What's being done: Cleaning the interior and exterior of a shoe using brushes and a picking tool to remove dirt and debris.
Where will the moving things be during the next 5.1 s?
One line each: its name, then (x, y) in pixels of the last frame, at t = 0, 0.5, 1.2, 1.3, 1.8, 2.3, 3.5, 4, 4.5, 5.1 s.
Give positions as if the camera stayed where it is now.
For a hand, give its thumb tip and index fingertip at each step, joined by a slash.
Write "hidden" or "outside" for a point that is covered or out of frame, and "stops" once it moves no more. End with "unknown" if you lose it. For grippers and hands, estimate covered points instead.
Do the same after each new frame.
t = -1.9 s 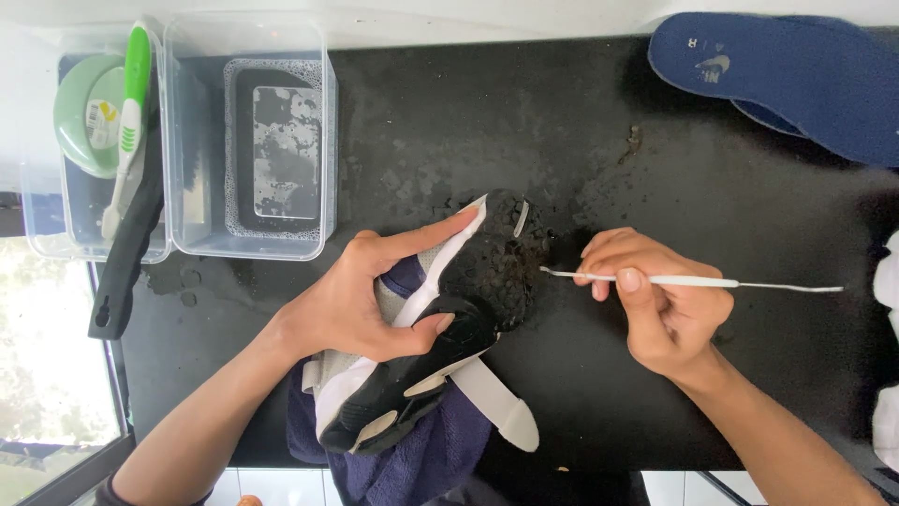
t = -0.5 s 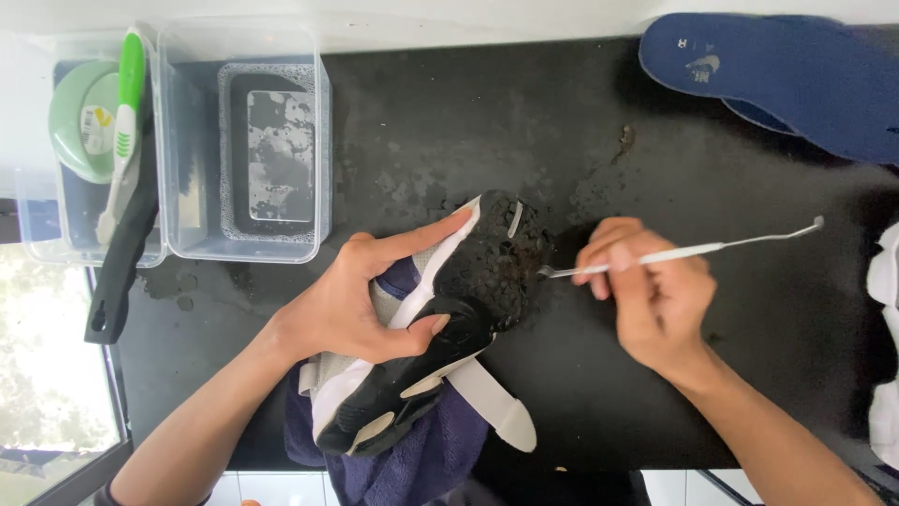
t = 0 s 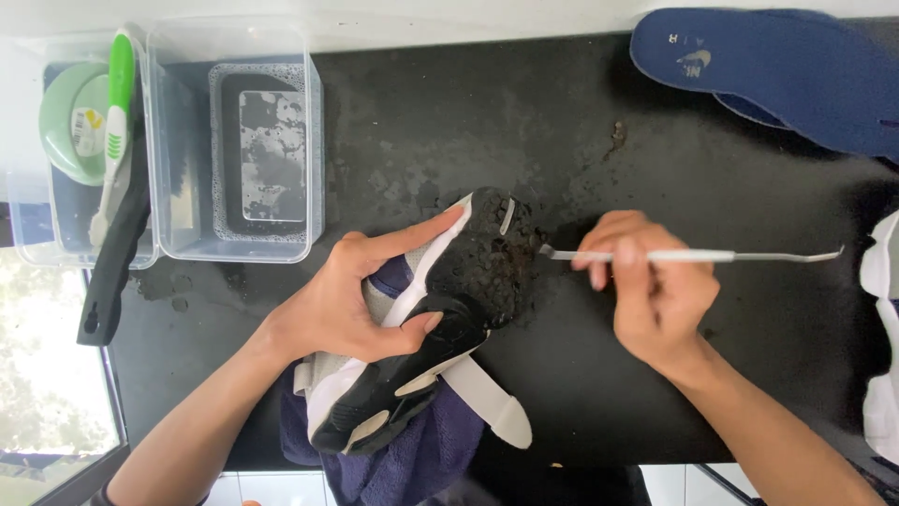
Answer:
white double-ended picking tool: (688, 256) (661, 285) (673, 269) (675, 277) (671, 269) (684, 278) (650, 276) (649, 267) (651, 260) (657, 272)
right hand: (623, 243)/(590, 263) (591, 275)/(565, 274) (606, 255)/(580, 279) (606, 268)/(578, 275) (603, 261)/(580, 275) (612, 267)/(580, 274) (584, 276)/(561, 278) (582, 269)/(558, 266) (584, 257)/(564, 266) (584, 267)/(562, 267)

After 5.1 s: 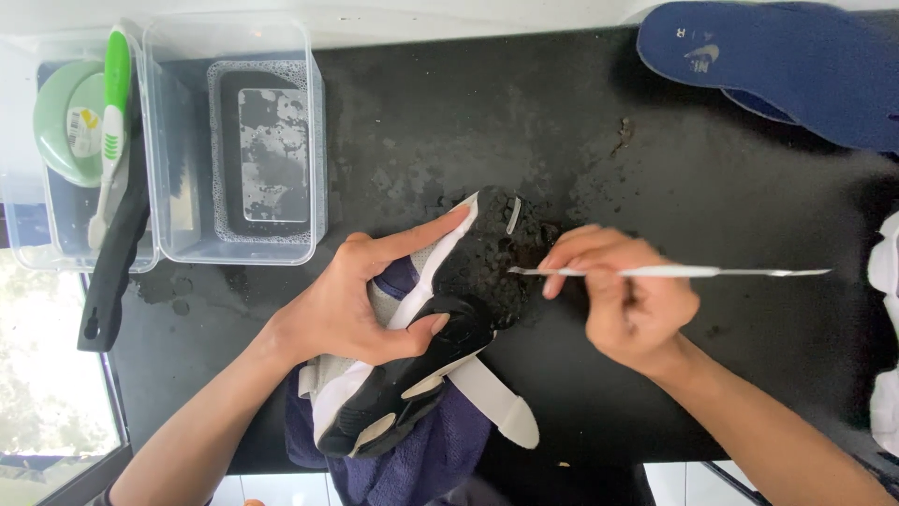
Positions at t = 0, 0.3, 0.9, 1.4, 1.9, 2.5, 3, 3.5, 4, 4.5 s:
white double-ended picking tool: (669, 271) (664, 262) (670, 261) (660, 264) (691, 233) (686, 248) (678, 238) (679, 237) (688, 233) (682, 218)
right hand: (595, 267)/(570, 267) (594, 255)/(577, 268) (598, 255)/(578, 266) (588, 263)/(571, 273) (626, 229)/(602, 247) (617, 252)/(593, 264) (611, 241)/(588, 251) (613, 239)/(590, 253) (621, 230)/(598, 239) (618, 219)/(598, 235)

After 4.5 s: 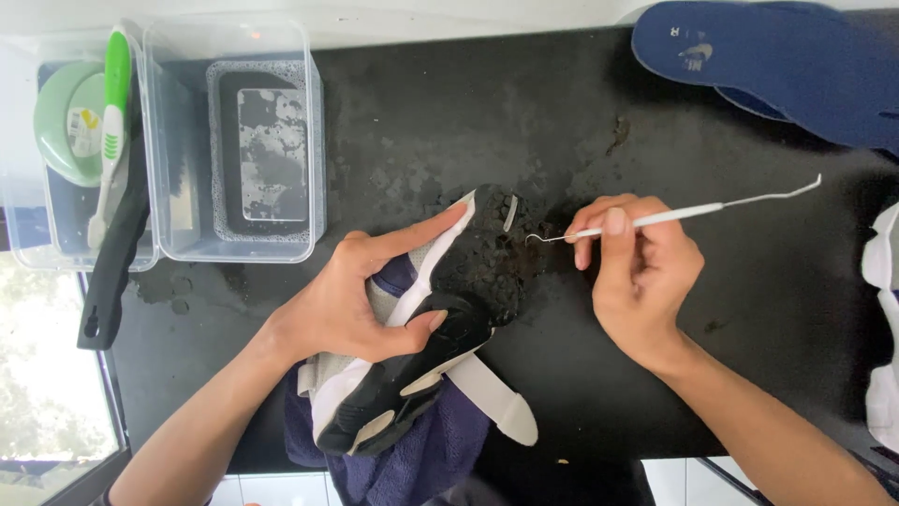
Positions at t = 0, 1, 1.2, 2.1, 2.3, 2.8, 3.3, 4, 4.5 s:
white double-ended picking tool: (676, 214) (695, 218) (704, 214) (713, 220) (712, 242) (681, 248) (688, 231) (681, 233) (687, 272)
right hand: (613, 215)/(593, 231) (632, 218)/(601, 240) (643, 211)/(606, 227) (641, 220)/(606, 244) (645, 233)/(613, 251) (611, 245)/(588, 258) (623, 226)/(598, 240) (618, 227)/(594, 246) (616, 246)/(599, 265)

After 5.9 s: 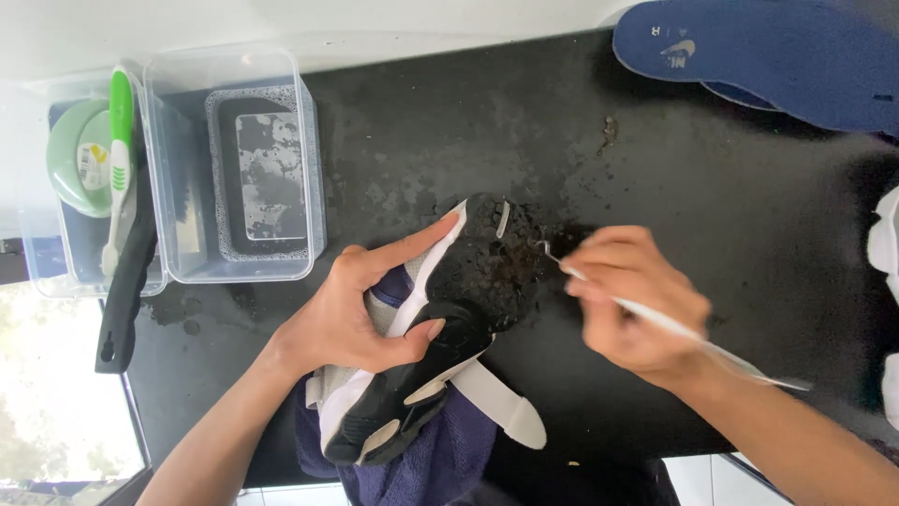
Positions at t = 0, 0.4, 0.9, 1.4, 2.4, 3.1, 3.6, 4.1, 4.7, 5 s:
black-soled grey and white sneaker: (421, 333) (422, 333) (421, 332) (421, 333) (422, 332) (411, 325) (396, 347) (395, 356) (399, 354) (401, 348)
white double-ended picking tool: (663, 322) (678, 333) (660, 318) (673, 296) (668, 315) (752, 245) (718, 275) (641, 284) (625, 313) (626, 314)
left hand: (436, 317)/(456, 216) (436, 318)/(456, 215) (436, 318)/(456, 215) (437, 317)/(456, 215) (436, 317)/(458, 216) (424, 309)/(428, 204) (427, 318)/(423, 215) (426, 326)/(422, 222) (430, 326)/(430, 223) (430, 321)/(431, 220)
right hand: (584, 271)/(575, 287) (610, 292)/(587, 278) (595, 295)/(578, 297) (611, 269)/(591, 291) (600, 284)/(587, 303) (710, 216)/(667, 210) (657, 246)/(619, 236) (560, 261)/(551, 284) (558, 289)/(532, 291) (559, 284)/(535, 290)

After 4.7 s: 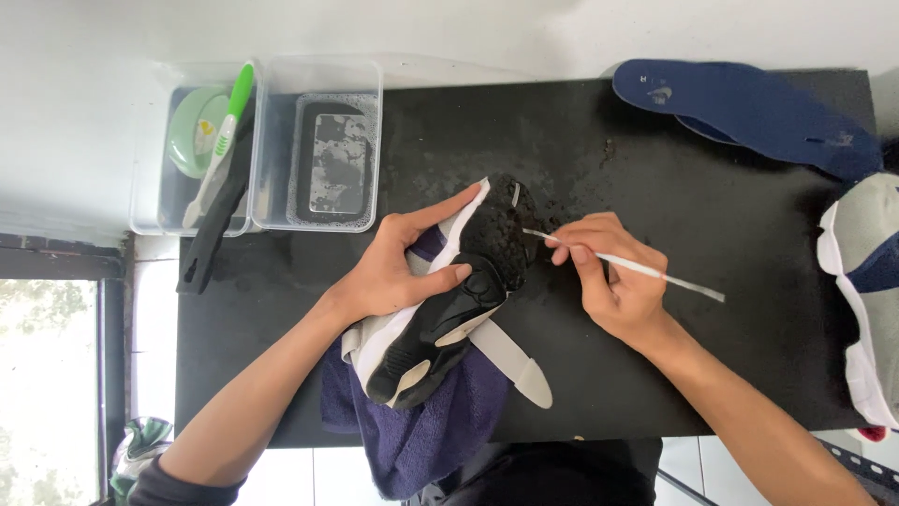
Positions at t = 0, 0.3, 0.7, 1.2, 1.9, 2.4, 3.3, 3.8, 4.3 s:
black-soled grey and white sneaker: (442, 292) (443, 288) (444, 290) (434, 295) (425, 310) (410, 321) (421, 292) (441, 309) (440, 303)
white double-ended picking tool: (628, 263) (628, 264) (637, 256) (648, 256) (191, 195) (186, 204) stops
purple towel: (427, 423) (427, 423) (427, 423) (427, 423) (427, 423) (427, 423) (472, 458) (670, 298) (688, 242)
left hand: (471, 268)/(478, 186) (470, 267)/(477, 186) (471, 268)/(478, 185) (466, 276)/(472, 189) (440, 280)/(462, 199) (448, 277)/(457, 188) (426, 269)/(421, 166) (452, 277)/(451, 182) (432, 294)/(457, 196)
right hand: (577, 235)/(554, 244) (578, 232)/(556, 244) (583, 234)/(564, 256) (597, 217)/(582, 227) (200, 210)/(231, 179) (387, 333)/(407, 351) (526, 490)/(503, 480) (748, 278)/(746, 264) (697, 225)/(700, 183)

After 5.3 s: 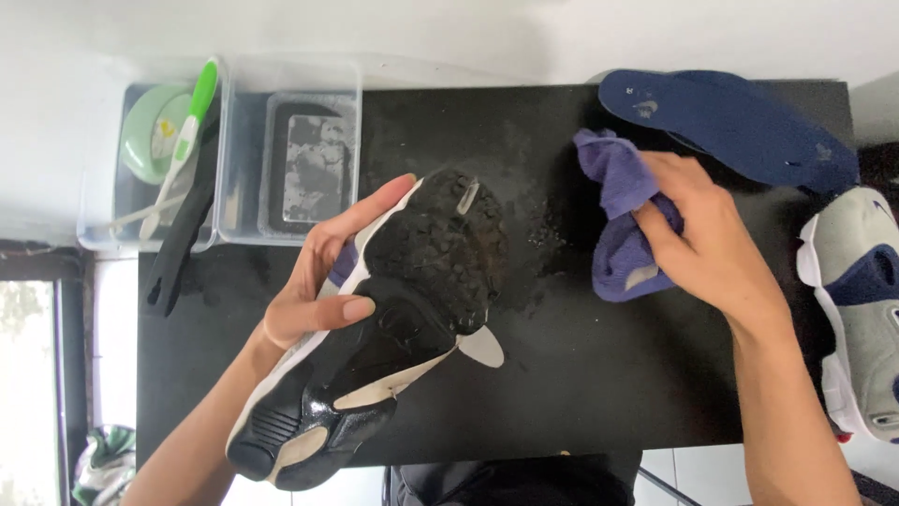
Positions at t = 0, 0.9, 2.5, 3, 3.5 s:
black-soled grey and white sneaker: (377, 326) (381, 318) (435, 370) (475, 348) (510, 313)
purple towel: (628, 218) (584, 271) outside outside outside
left hand: (369, 309)/(403, 185) (386, 305)/(418, 191) (499, 340)/(523, 284) (528, 326)/(522, 279) (574, 293)/(572, 185)
right hand: (640, 199)/(608, 173) (541, 259)/(524, 256) outside unknown

